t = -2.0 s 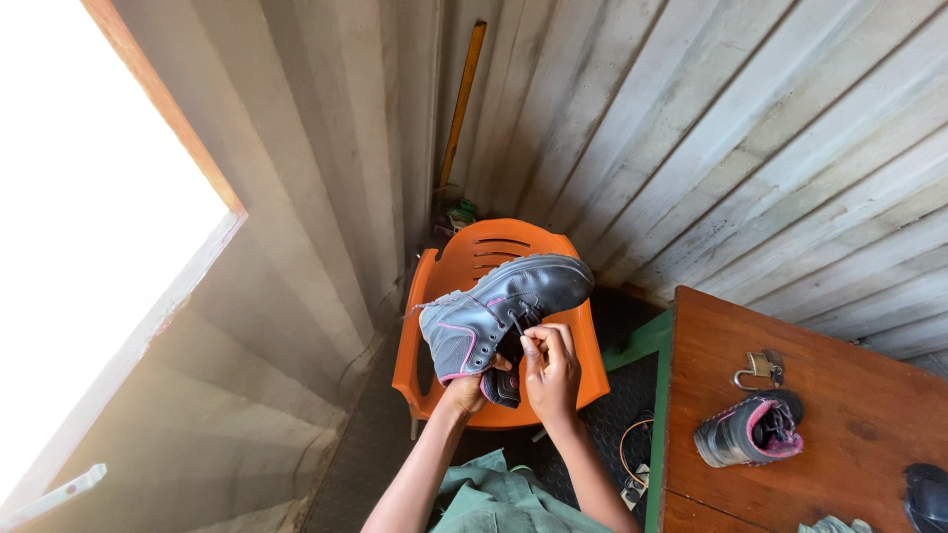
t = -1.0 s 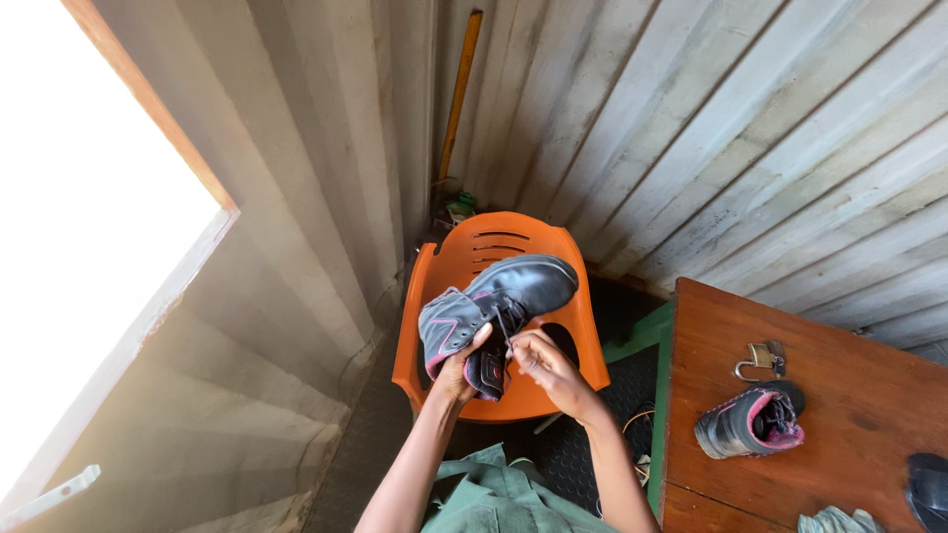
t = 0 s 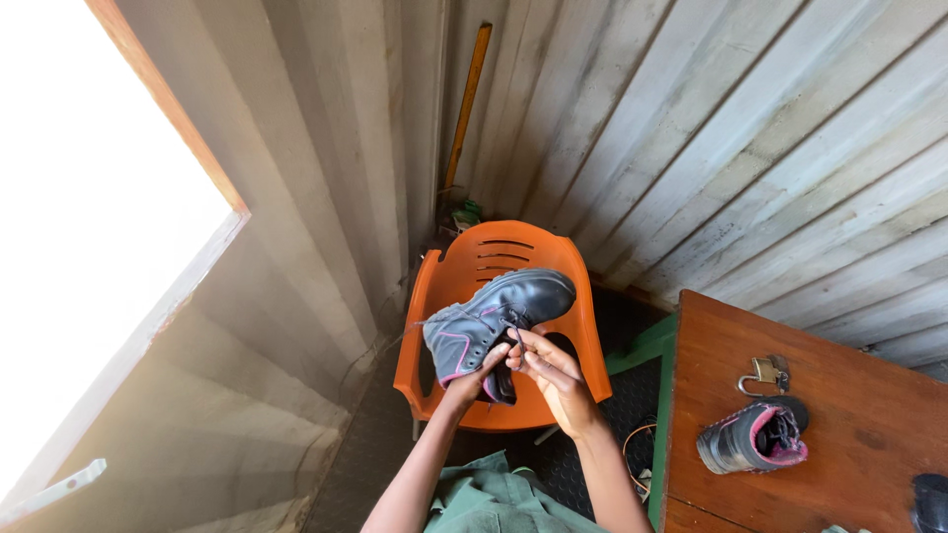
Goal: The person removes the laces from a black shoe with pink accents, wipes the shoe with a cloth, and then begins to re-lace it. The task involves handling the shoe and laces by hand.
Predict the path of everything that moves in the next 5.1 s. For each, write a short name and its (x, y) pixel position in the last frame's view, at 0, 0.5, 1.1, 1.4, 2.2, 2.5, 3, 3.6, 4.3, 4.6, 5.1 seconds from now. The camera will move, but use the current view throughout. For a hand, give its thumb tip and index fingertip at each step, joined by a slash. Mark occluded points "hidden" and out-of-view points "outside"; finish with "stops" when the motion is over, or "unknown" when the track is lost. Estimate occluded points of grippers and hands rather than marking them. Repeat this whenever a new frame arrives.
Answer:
black boot with pink trim: (493, 318) (481, 319) (474, 319) (489, 329) (471, 316) (440, 320) (469, 315) (515, 365) (484, 328) (486, 334) (499, 337)
gray-pink shoelace: (515, 329) (491, 335) (495, 330) (502, 337) (521, 310) (537, 346) (474, 353) (511, 349) (495, 326) (488, 346) (507, 337)
left hand: (493, 345)/(501, 343) (438, 319)/(488, 323) (434, 319)/(479, 316) (454, 323)/(497, 330) (483, 348)/(487, 354) (470, 344)/(469, 351) (453, 323)/(479, 319) (481, 343)/(506, 349) (501, 359)/(506, 341) (443, 324)/(487, 326) (470, 335)/(506, 338)
right hand: (535, 355)/(514, 337) (508, 372)/(498, 367) (516, 354)/(505, 351) (520, 353)/(509, 349) (561, 346)/(546, 316) (578, 362)/(555, 342) (526, 411)/(505, 387) (574, 278)/(575, 260) (505, 347)/(515, 333) (509, 379)/(509, 363) (502, 365)/(507, 363)

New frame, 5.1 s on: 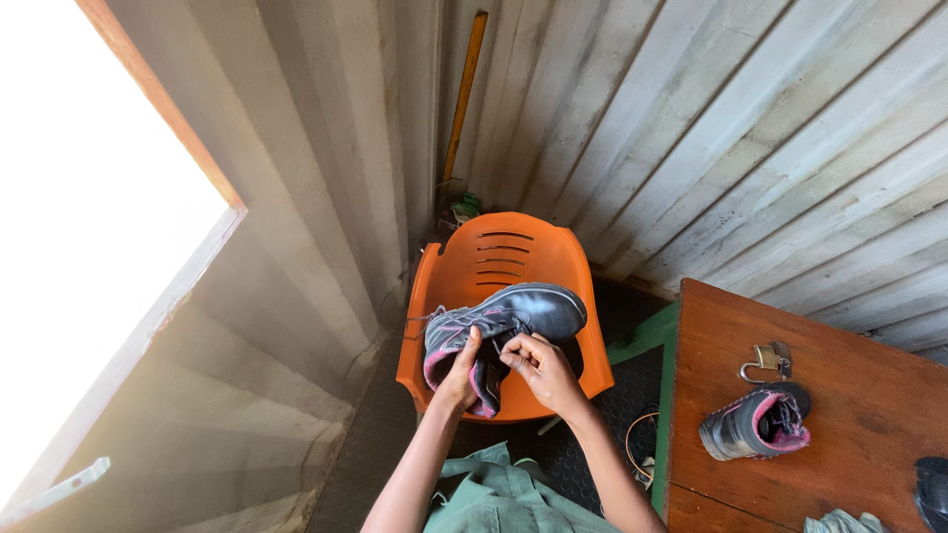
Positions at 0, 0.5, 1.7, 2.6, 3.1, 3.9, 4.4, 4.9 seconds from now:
black boot with pink trim: (499, 329) (473, 324) (473, 319) (457, 309) (483, 313) (515, 322) (491, 314) (487, 321)
gray-pink shoelace: (507, 329) (478, 350) (482, 338) (499, 393) (499, 320) (530, 327) (513, 314) (515, 328)
left hand: (470, 328)/(506, 330) (410, 305)/(471, 311) (426, 320)/(484, 315) (417, 315)/(449, 309) (472, 340)/(471, 342) (513, 353)/(510, 360) (508, 353)/(512, 345) (510, 354)/(507, 346)
right hand: (502, 357)/(507, 355) (511, 388)/(514, 391) (497, 355)/(501, 348) (542, 413)/(552, 414) (526, 333)/(538, 315) (584, 313)/(558, 296) (523, 331)/(535, 322) (521, 346)/(535, 333)

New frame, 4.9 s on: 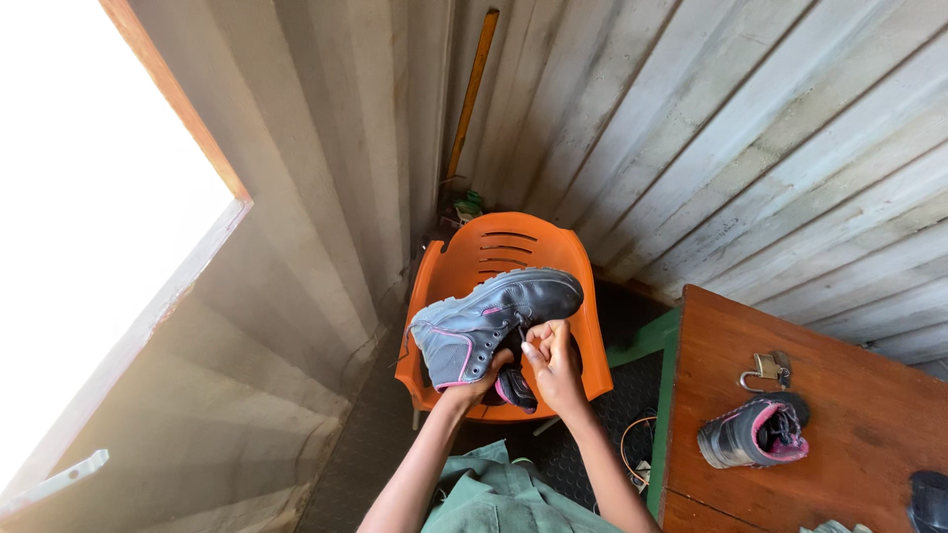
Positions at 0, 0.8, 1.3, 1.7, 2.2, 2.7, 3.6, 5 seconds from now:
black boot with pink trim: (490, 321) (493, 318) (489, 317) (488, 325) (475, 335) (493, 330) (464, 319) (486, 325)
gray-pink shoelace: (518, 329) (511, 323) (508, 330) (502, 329) (516, 343) (498, 328) (528, 344) (505, 323)
left hand: (512, 355)/(509, 347) (504, 350)/(506, 352) (493, 352)/(501, 351) (494, 350)/(500, 355) (500, 355)/(504, 351) (487, 330)/(503, 322) (483, 329)/(480, 321) (484, 340)/(494, 332)
right hand: (524, 347)/(539, 335) (523, 337)/(540, 340) (538, 334)/(545, 321) (515, 345)/(520, 331) (530, 338)/(523, 327) (511, 353)/(513, 345) (574, 380)/(577, 377) (517, 332)/(521, 318)

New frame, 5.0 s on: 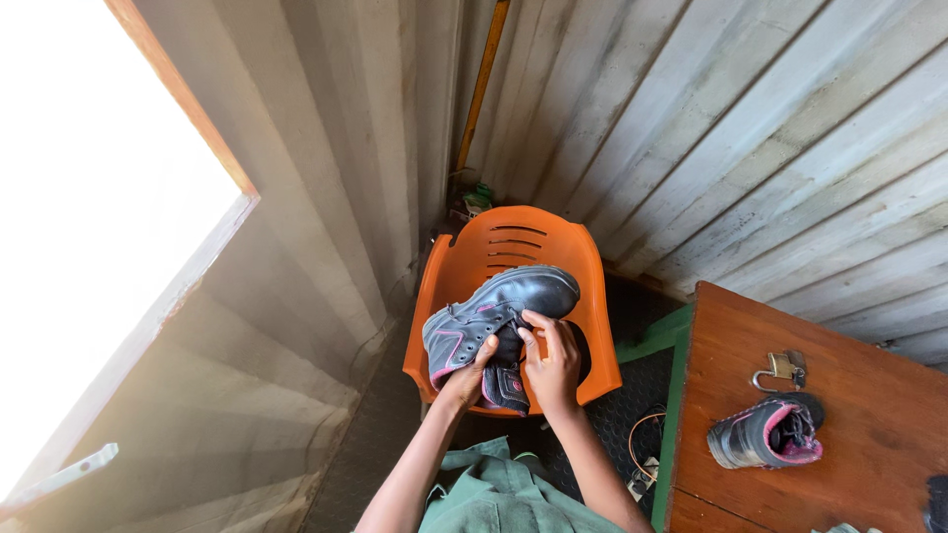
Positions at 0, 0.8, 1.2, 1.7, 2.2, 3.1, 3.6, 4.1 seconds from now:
black boot with pink trim: (493, 323) (493, 324) (497, 323) (498, 332) (475, 327) (494, 345) (495, 336) (479, 335)
gray-pink shoelace: (512, 321) (515, 318) (519, 319) (520, 341) (497, 330) (502, 351) (508, 333) (494, 362)
left hand: (491, 338)/(502, 330) (490, 329)/(507, 329) (493, 330)/(515, 330) (493, 323)/(517, 330) (466, 311)/(499, 312) (451, 302)/(494, 324) (502, 346)/(510, 344) (445, 300)/(496, 312)
right hand: (525, 330)/(529, 317) (527, 333)/(529, 329) (532, 329)/(537, 324) (522, 352)/(532, 345) (505, 336)/(515, 329) (511, 392)/(515, 376) (516, 347)/(522, 338) (509, 403)/(515, 394)

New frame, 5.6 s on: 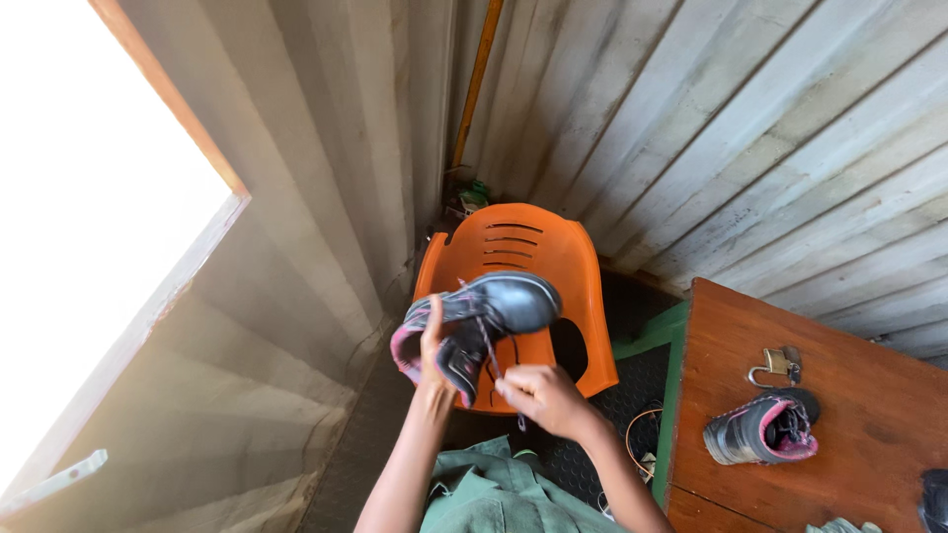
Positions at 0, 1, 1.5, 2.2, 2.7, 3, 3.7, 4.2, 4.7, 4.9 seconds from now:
black boot with pink trim: (474, 326) (486, 331) (458, 313) (481, 315) (466, 309) (472, 308) (495, 316) stops
gray-pink shoelace: (490, 348) (505, 366) (483, 351) (508, 333) (490, 324) (498, 321) (513, 327) stops
left hand: (436, 300)/(480, 306) (441, 301)/(495, 309) (414, 298)/(456, 311) (442, 313)/(477, 323) (436, 310)/(467, 315) (444, 316)/(471, 320) (478, 328)/(494, 333) (487, 339)/(503, 342) (491, 337)/(505, 346) (485, 330)/(498, 339)
right hand: (499, 387)/(518, 396) (504, 391)/(526, 399) (523, 374)/(528, 368) (558, 332)/(557, 300) (632, 326)/(564, 296) (620, 325)/(563, 295) (489, 381)/(485, 357) (531, 338)/(540, 326) (520, 349)/(539, 320) (521, 341)/(527, 320)

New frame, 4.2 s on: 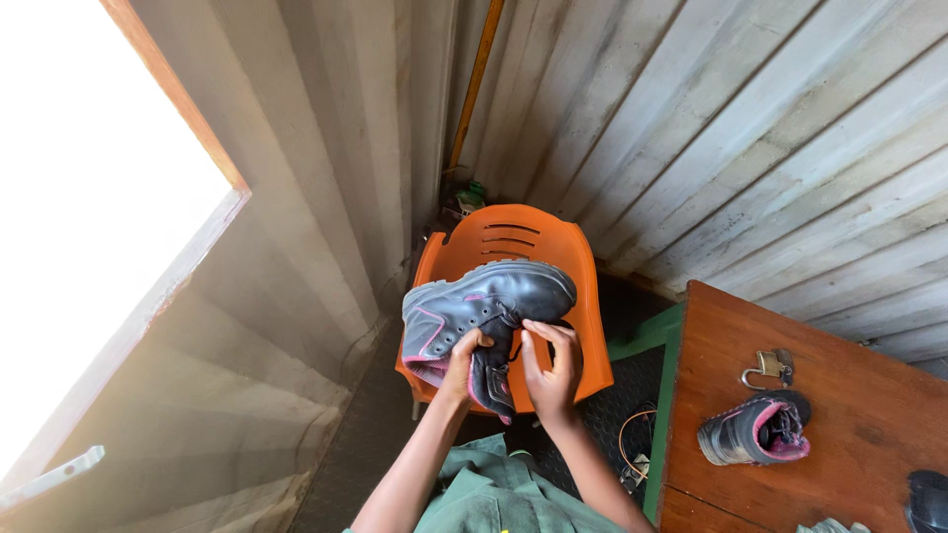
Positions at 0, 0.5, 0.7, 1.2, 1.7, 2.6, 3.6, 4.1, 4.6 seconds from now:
gray-pink shoelace: (511, 321) (506, 328) (509, 326) (516, 325) (521, 330) (520, 330) (516, 340) (518, 338) (506, 334)
left hand: (484, 339)/(500, 343) (487, 338)/(501, 347) (481, 331)/(495, 340) (509, 346)/(513, 341) (509, 334)/(514, 332) (495, 320)/(508, 321) (493, 321)/(502, 319) (506, 330)/(513, 326) (481, 303)/(487, 308)
right hand: (528, 338)/(537, 326) (517, 349)/(536, 320) (518, 341)/(524, 320) (518, 329)/(521, 316) (528, 337)/(528, 332) (526, 335)/(526, 341) (519, 342)/(525, 352) (520, 330)/(530, 338) (519, 355)/(525, 360)

